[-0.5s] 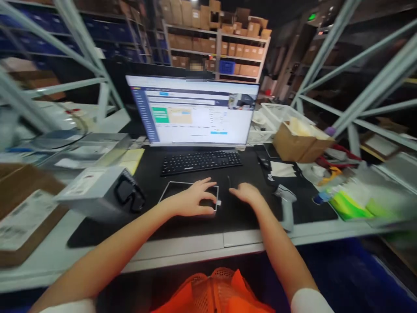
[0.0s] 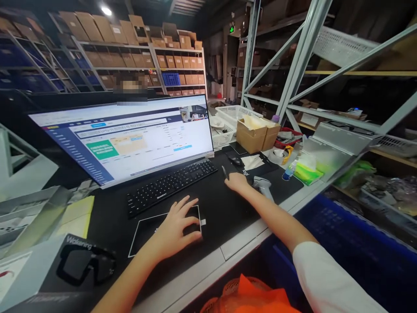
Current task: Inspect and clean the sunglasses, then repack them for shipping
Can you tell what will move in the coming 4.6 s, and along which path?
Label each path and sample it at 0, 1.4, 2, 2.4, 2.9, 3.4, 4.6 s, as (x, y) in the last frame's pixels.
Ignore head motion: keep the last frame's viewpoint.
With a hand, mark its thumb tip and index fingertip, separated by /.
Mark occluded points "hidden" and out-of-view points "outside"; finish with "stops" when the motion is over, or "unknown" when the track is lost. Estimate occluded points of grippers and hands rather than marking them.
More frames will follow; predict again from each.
silver inner box tray: (166, 230) hidden (181, 210) (181, 207) (178, 198) stops
black drawstring sunglasses pouch: (160, 229) (118, 233) (202, 247) (207, 243) (204, 226) (203, 222) (177, 250)
thin black pen-like tool: (224, 173) (232, 179) stops
left hand: (199, 233)/(199, 229) (140, 249)/(132, 242) (202, 246)/(215, 230) (214, 260)/(222, 232) (197, 241)/(205, 211) (199, 227)/(199, 208) (135, 252)/(158, 224)
right hand: (223, 182)/(227, 183) (181, 238)/(178, 201) (207, 215)/(204, 209) (206, 212)/(200, 201) (212, 215)/(205, 214) (218, 217)/(221, 224) (200, 233)/(212, 235)

